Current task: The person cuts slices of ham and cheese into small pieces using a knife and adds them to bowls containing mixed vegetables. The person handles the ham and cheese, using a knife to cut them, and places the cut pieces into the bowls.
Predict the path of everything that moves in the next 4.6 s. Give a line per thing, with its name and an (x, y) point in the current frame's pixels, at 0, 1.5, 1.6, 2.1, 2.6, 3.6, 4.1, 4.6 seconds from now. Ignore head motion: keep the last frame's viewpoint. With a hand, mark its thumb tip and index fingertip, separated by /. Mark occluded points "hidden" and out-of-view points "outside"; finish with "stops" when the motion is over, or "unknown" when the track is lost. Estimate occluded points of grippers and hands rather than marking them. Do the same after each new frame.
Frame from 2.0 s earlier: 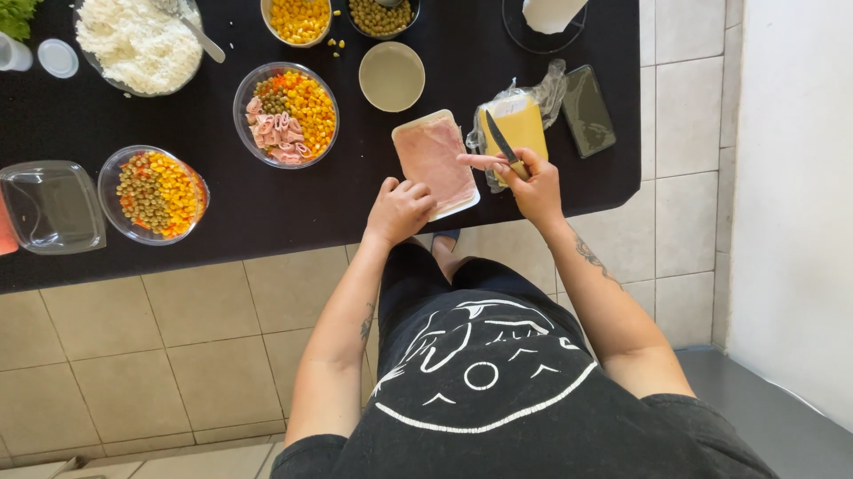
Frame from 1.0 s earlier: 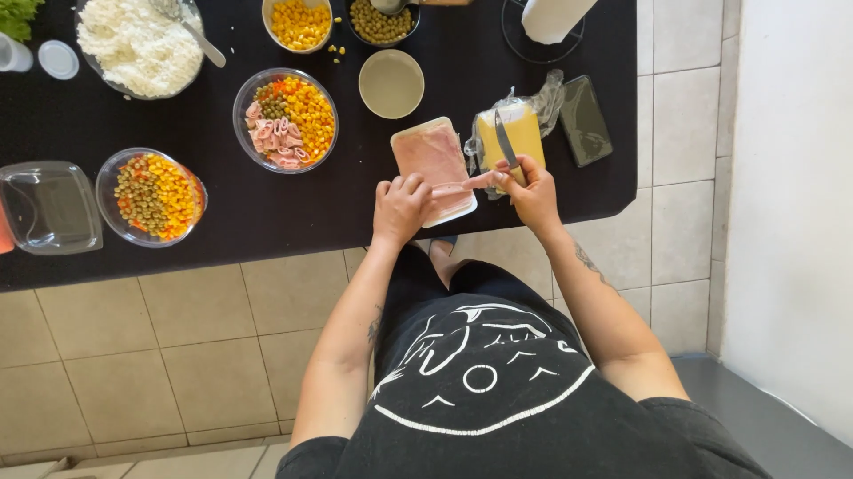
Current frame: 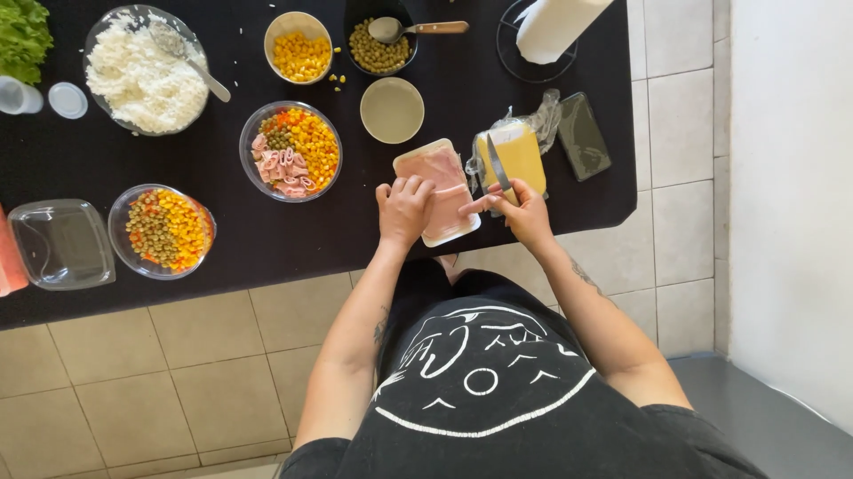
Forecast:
knife with wooden handle: (500, 172) (514, 156) (514, 157) (514, 157) (512, 154) (468, 127) (437, 136) (271, 235)
rolled ham slice: (478, 205) (489, 189) (489, 189) (490, 190) (486, 188) (444, 150) (416, 187) (271, 293)
ham slice: (435, 178) (440, 168) (441, 165) (439, 154) (435, 148) (434, 143) (411, 188) (263, 296)
left hand: (432, 192)/(431, 189) (439, 183)/(441, 169) (438, 176)/(440, 166) (435, 162)/(431, 156) (425, 153)/(430, 146) (424, 152)/(423, 137) (420, 212)/(412, 185) (243, 291)/(264, 275)
right hand: (489, 198)/(493, 188) (501, 183)/(505, 175) (500, 184)/(506, 174) (501, 184)/(507, 175) (497, 182)/(504, 173) (447, 158)/(460, 144) (424, 177)/(431, 176) (285, 233)/(274, 250)

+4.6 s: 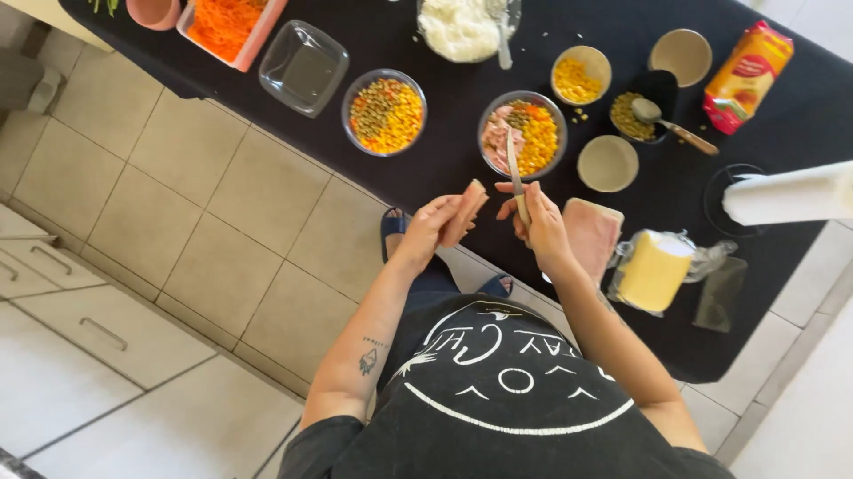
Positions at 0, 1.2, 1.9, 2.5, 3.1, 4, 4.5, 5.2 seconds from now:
knife with wooden handle: (516, 174) hidden hidden (326, 79) (340, 102) hidden hidden hidden
rolled ham slice: (468, 213) (316, 96) (322, 97) (318, 96) (315, 89) (313, 92) (318, 87) (321, 88)
ham slice: (461, 210) (312, 93) (318, 94) (313, 94) (310, 87) (308, 91) (313, 85) (316, 86)
left hand: (460, 196)/(469, 197) (323, 93)/(328, 92) (328, 92)/(325, 85) (321, 75)/(323, 82) (310, 84)/(315, 86) (320, 92)/(325, 91) (326, 82)/(328, 82) (322, 86)/(323, 82)
right hand: (533, 181)/(500, 186) (339, 104)/(332, 135) (338, 89)/(334, 124) (319, 87)/(318, 117) (352, 95)/(340, 128) (328, 77)/(327, 113) (333, 80)/(331, 117) (326, 71)/(327, 108)

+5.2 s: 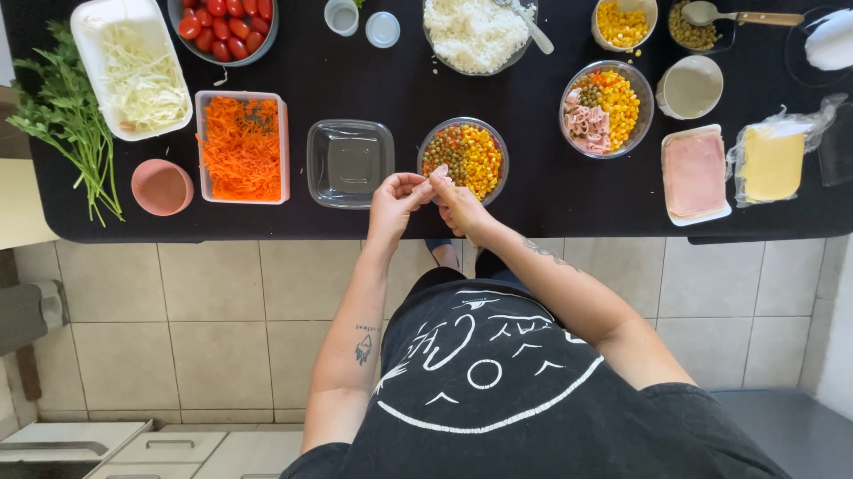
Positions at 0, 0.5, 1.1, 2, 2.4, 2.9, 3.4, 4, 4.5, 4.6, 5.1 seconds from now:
knife with wooden handle: hidden hidden hidden hidden hidden (464, 150) (462, 156) (470, 155) (479, 166) (486, 172) (639, 198)
left hand: (433, 185)/(422, 179) (433, 181)/(420, 174) (431, 179)/(418, 170) (438, 176)/(426, 167) (436, 175)/(436, 152) (441, 165)/(436, 155) (443, 190)/(440, 173) (442, 179)/(432, 164) (450, 193)/(448, 181) (451, 185)/(448, 169) (541, 195)/(549, 179)
right hand: (431, 170)/(447, 203) (436, 171)/(446, 203) (433, 179)/(439, 209) (445, 168)/(451, 203) (472, 156)/(477, 185) (464, 176)/(474, 162) (459, 187)/(470, 165) (470, 179)/(483, 167) (480, 194)/(485, 186) (487, 199)/(491, 192) (634, 236)/(641, 209)

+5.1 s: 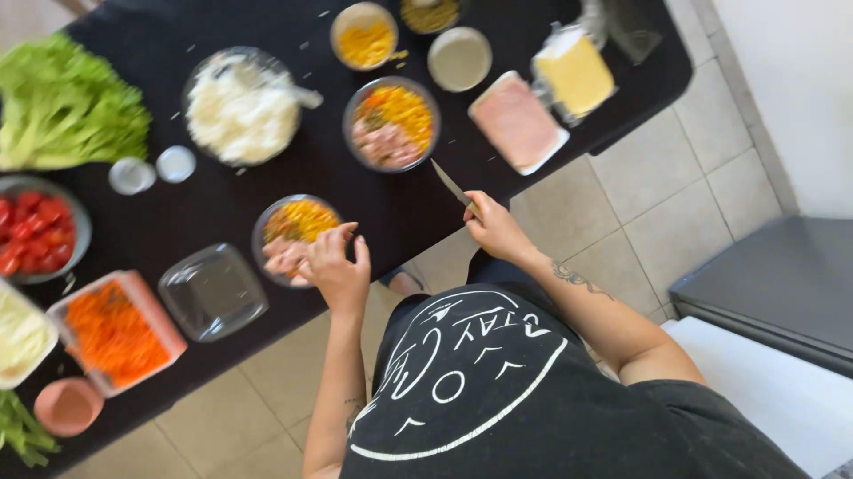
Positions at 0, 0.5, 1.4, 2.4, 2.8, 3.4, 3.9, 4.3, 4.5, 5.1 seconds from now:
knife with wooden handle: (456, 189) (668, 58) (646, 30) (644, 32) (643, 31) (643, 34) (645, 30) (658, 15) (656, 8) outside
yellow cheese slice: (576, 75) (576, 75) (576, 75) (576, 75) (576, 75) (576, 75) (585, 68) (586, 68) (590, 61) (618, 71)
left hand: (362, 241)/(355, 227) (554, 128)/(552, 115) (564, 48)/(560, 21) (556, 65)/(549, 59) (559, 63)/(548, 60) (556, 65)/(547, 59) (572, 55)/(565, 54) (579, 56)/(579, 50) (597, 49)/(595, 44) (640, 77)/(650, 68)
right hand: (472, 223)/(465, 197) (643, 97)/(661, 101) (621, 75)/(644, 60) (618, 78)/(639, 64) (618, 78)/(638, 64) (617, 78)/(638, 65) (618, 76)/(639, 63) (632, 57)/(654, 47) (634, 47)/(654, 37) (654, 42)/(670, 31)

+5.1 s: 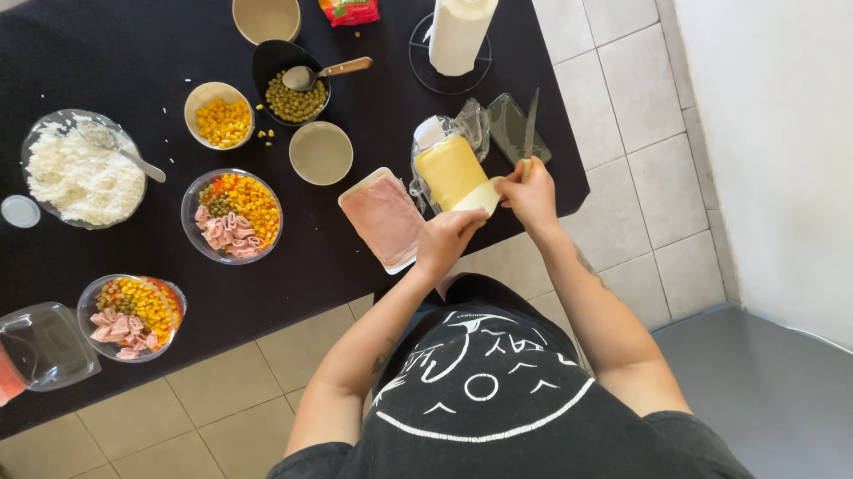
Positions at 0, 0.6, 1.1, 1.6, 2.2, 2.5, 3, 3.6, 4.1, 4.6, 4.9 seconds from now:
knife with wooden handle: (529, 134) (527, 142) (492, 172) (464, 203) (463, 174) (459, 182) (457, 169) (447, 149) (443, 143) (462, 101) (473, 127)
yellow cheese slice: (475, 200) (453, 163) (450, 172) (449, 170) (447, 167) (446, 163) (444, 160) (443, 153) (442, 151) (441, 147) (439, 164)
left hand: (481, 221)/(488, 216) (455, 204)/(455, 201) (442, 202)/(446, 199) (443, 208)/(447, 202) (451, 205)/(449, 201) (449, 196)/(445, 193) (447, 186)/(444, 179) (441, 172)/(446, 171) (433, 156)/(436, 151) (439, 159)/(435, 143) (432, 179)/(430, 168)
right hand: (501, 187)/(517, 179) (487, 185)/(510, 177) (472, 197)/(496, 201) (467, 203)/(472, 199) (461, 192)/(471, 183) (465, 197)/(471, 186) (462, 180)/(469, 175) (455, 163)/(462, 156) (450, 153)/(454, 144) (446, 145)/(463, 137) (452, 166)/(477, 156)

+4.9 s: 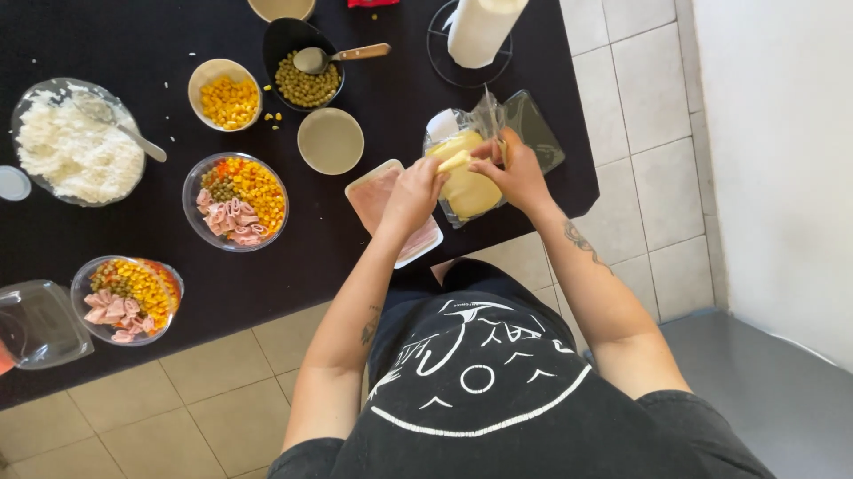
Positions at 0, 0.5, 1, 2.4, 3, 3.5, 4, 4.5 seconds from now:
knife with wooden handle: (494, 128) (533, 171) (536, 170) (531, 166) (526, 153) (530, 116) (535, 135) (500, 162)
yellow cheese slice: (454, 161) (473, 217) (427, 156) (447, 183) (426, 179) (416, 176) (436, 155) (431, 183)
yellow cheese slice: (468, 186) (468, 186) (468, 186) (468, 186) (470, 194) (459, 185) (490, 218) (474, 194)
left hand: (446, 177)/(445, 165) (466, 219)/(463, 213) (440, 167)/(429, 159) (458, 198)/(445, 192) (441, 187)/(430, 186) (422, 152)/(429, 172) (476, 186)/(447, 169) (458, 207)/(439, 190)
right hand: (470, 166)/(497, 158) (500, 199)/(524, 198) (497, 200)/(523, 195) (490, 205)/(516, 199) (472, 190)/(504, 183) (465, 155)/(503, 146) (465, 197)/(504, 168) (481, 209)/(499, 202)

